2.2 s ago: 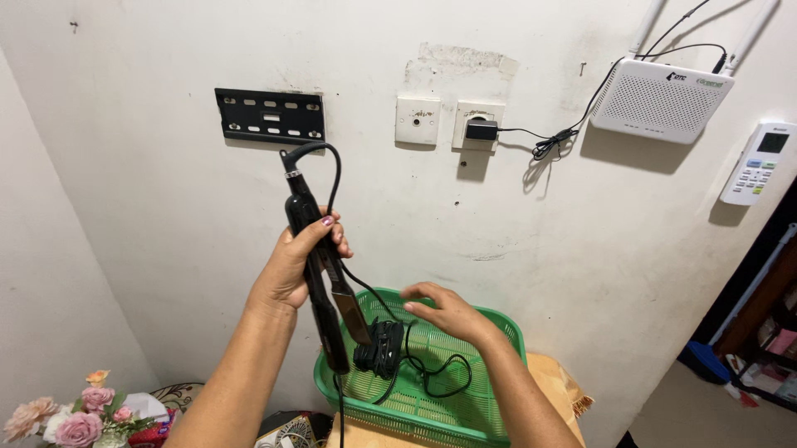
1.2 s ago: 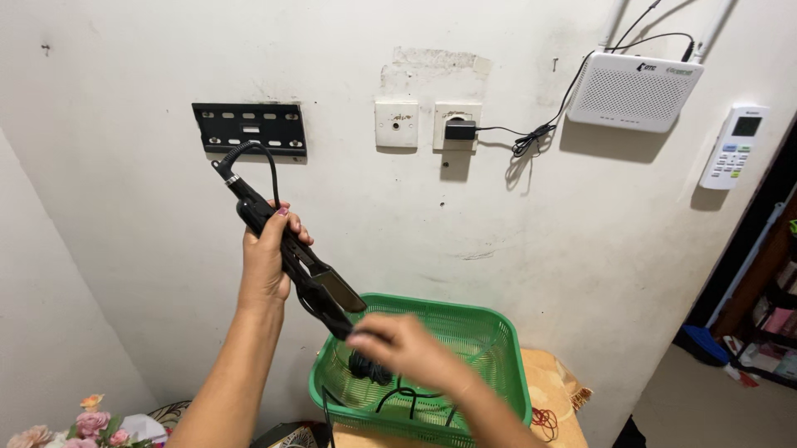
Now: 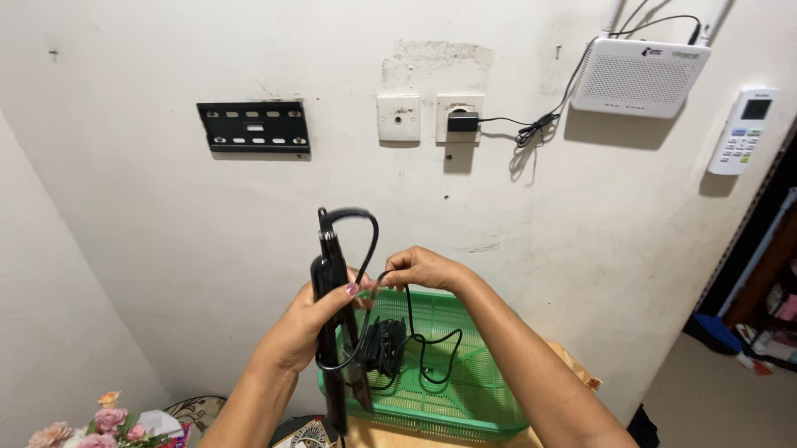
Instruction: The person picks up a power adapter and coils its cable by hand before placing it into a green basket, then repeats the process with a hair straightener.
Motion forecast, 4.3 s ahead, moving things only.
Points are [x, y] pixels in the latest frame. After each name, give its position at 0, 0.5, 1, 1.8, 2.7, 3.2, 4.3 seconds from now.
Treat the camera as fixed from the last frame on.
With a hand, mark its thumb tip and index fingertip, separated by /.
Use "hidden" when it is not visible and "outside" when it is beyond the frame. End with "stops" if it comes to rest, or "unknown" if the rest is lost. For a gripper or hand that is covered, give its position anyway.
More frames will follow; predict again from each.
black hair straightener with cord: [336, 326] [336, 355] [363, 319] [374, 323] [336, 293] [380, 233] [417, 290]
left hand: [354, 285]/[361, 276] [358, 308]/[367, 311] [362, 266]/[369, 275] [356, 264]/[375, 274] [345, 252]/[343, 259] [360, 177]/[375, 188] [421, 241]/[422, 252]
right hand: [383, 284]/[392, 287] [380, 291]/[382, 290] [366, 290]/[359, 292] [370, 290]/[365, 295] [384, 260]/[389, 262] [392, 215]/[379, 224] [494, 249]/[489, 274]

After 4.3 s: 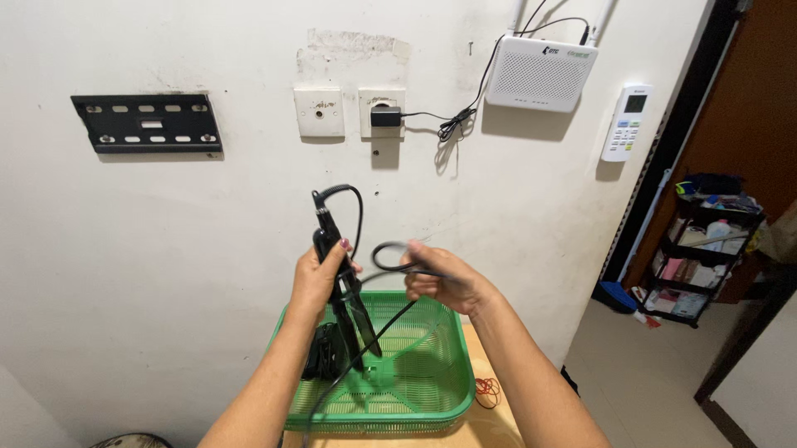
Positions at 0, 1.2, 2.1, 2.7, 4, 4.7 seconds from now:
black hair straightener with cord: [344, 291] [341, 298] [385, 303] [355, 303] [377, 290] [360, 310]
left hand: [344, 241]/[346, 252] [333, 247]/[339, 259] [355, 258]/[371, 268] [341, 262]/[343, 272] [338, 258]/[355, 264] [358, 272]/[353, 280]
right hand: [415, 242]/[412, 268] [392, 381]/[394, 366] [389, 301]/[380, 298] [352, 353]/[352, 349] [364, 317]/[363, 314] [385, 291]/[388, 304]

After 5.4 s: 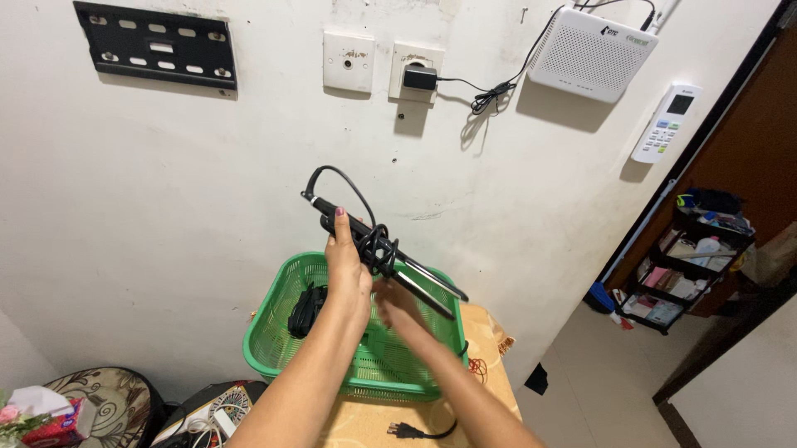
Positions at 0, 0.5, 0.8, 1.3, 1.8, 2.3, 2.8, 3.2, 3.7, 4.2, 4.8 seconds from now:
black hair straightener with cord: [380, 253] [383, 278] [381, 277] [369, 288] [389, 302] [401, 277] [366, 242] [368, 261] [380, 272] [398, 244] [336, 255]
left hand: [339, 214]/[355, 226] [356, 233]/[362, 244] [352, 241]/[355, 248] [364, 259]/[364, 262] [375, 266]/[372, 266] [365, 244]/[362, 244] [345, 224]/[336, 220] [353, 236]/[345, 227] [348, 235]/[348, 235] [348, 219]/[347, 217] [329, 227]/[315, 223]
right hand: [377, 287]/[373, 288] [357, 309]/[361, 313] [357, 311]/[365, 321] [367, 305]/[376, 311] [400, 261]/[403, 265] [408, 268]/[398, 269] [349, 288]/[350, 290] [376, 222]/[377, 225] [397, 247]/[386, 254] [394, 252]/[388, 245] [349, 289]/[345, 288]

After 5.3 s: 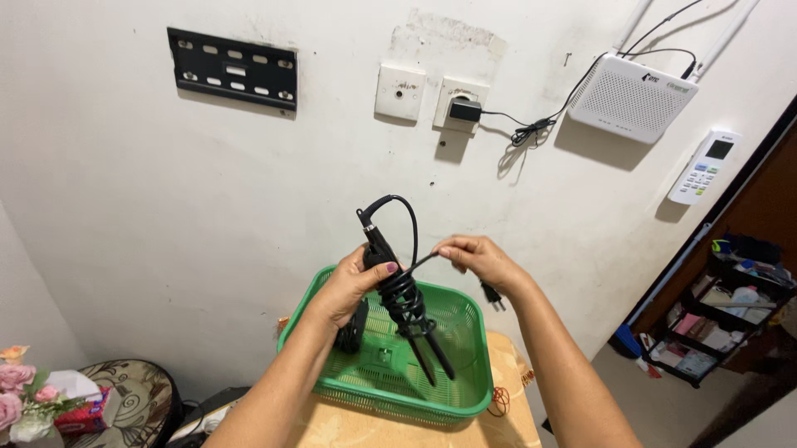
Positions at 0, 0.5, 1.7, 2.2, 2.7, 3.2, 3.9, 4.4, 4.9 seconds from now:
black hair straightener with cord: [402, 299] [414, 306] [396, 274] [390, 271] [393, 270] [396, 269] [389, 262] [381, 271] [376, 274]
left hand: [393, 264]/[392, 257] [397, 263]/[400, 259] [388, 249]/[379, 247] [382, 245]/[374, 243] [385, 244]/[377, 239] [388, 247]/[378, 241] [384, 239]/[372, 230] [379, 246]/[371, 236] [368, 245]/[363, 242]
right hand: [439, 251]/[434, 256] [421, 273]/[412, 274] [386, 308]/[387, 310] [390, 306]/[391, 291] [416, 286]/[408, 278] [416, 282]/[421, 270] [409, 271]/[409, 261] [398, 273]/[400, 255] [394, 275]/[397, 262]

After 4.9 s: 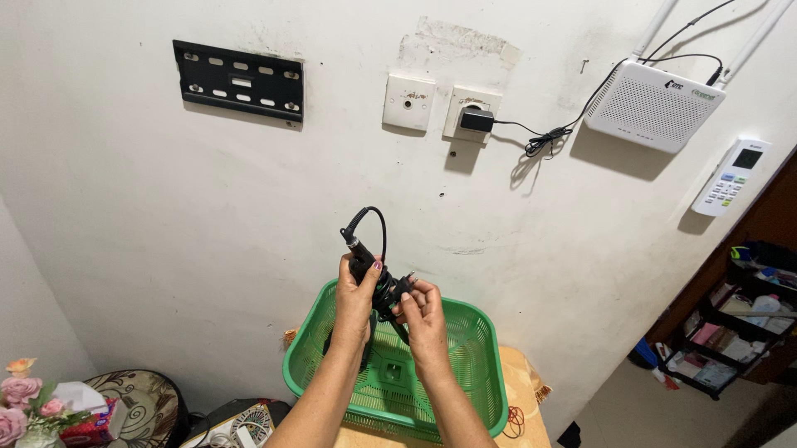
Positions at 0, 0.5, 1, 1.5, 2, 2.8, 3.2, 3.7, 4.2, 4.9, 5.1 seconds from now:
black hair straightener with cord: [385, 292] [387, 294] [383, 295] [396, 283] [404, 288] [385, 275] [394, 282] [407, 282] [396, 299] stops
left hand: [376, 263]/[372, 259] [370, 267]/[367, 260] [360, 263]/[361, 264] [356, 248]/[357, 248] [356, 250]/[362, 247] [363, 244]/[359, 244] [396, 239]/[388, 237] [401, 256]/[393, 245] [389, 278]/[381, 268] [397, 291]/[389, 280] [399, 296]/[392, 283]
right hand: [404, 294]/[407, 279] [409, 293]/[402, 279] [386, 324]/[390, 303] [418, 334]/[424, 327] [450, 302]/[437, 308] [385, 301]/[388, 297] [407, 274]/[403, 272] [423, 273]/[421, 265] [412, 298]/[405, 300] [408, 302]/[407, 297] [413, 300]/[420, 296]

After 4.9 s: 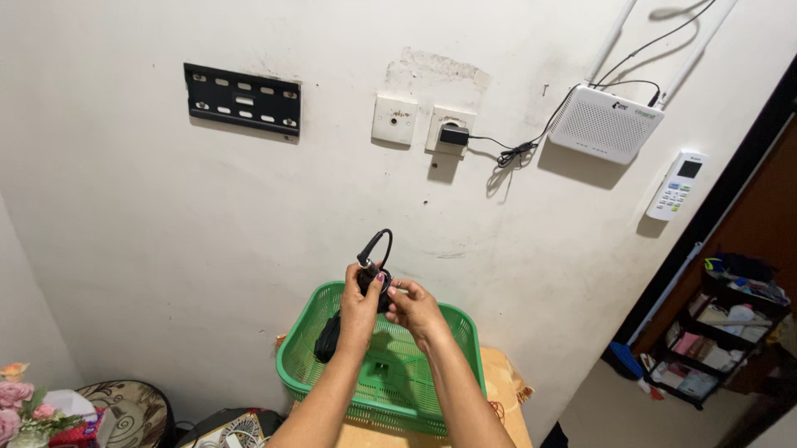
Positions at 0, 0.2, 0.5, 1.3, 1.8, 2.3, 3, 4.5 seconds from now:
black hair straightener with cord: [380, 289] [382, 287] [382, 293] [377, 308] [376, 315] [372, 304] [373, 301] [387, 296]
left hand: [382, 276]/[375, 267] [384, 279]/[377, 270] [380, 281]/[376, 270] [374, 283]/[374, 275] [371, 283]/[369, 277] [370, 285]/[369, 275] [381, 294]/[373, 283] [394, 279]/[381, 249]
right hand: [392, 289]/[392, 286] [397, 287]/[403, 285] [399, 285]/[403, 287] [391, 293]/[388, 299] [385, 300]/[386, 309] [385, 290]/[386, 289] [386, 296]/[395, 292] [403, 265]/[399, 260]

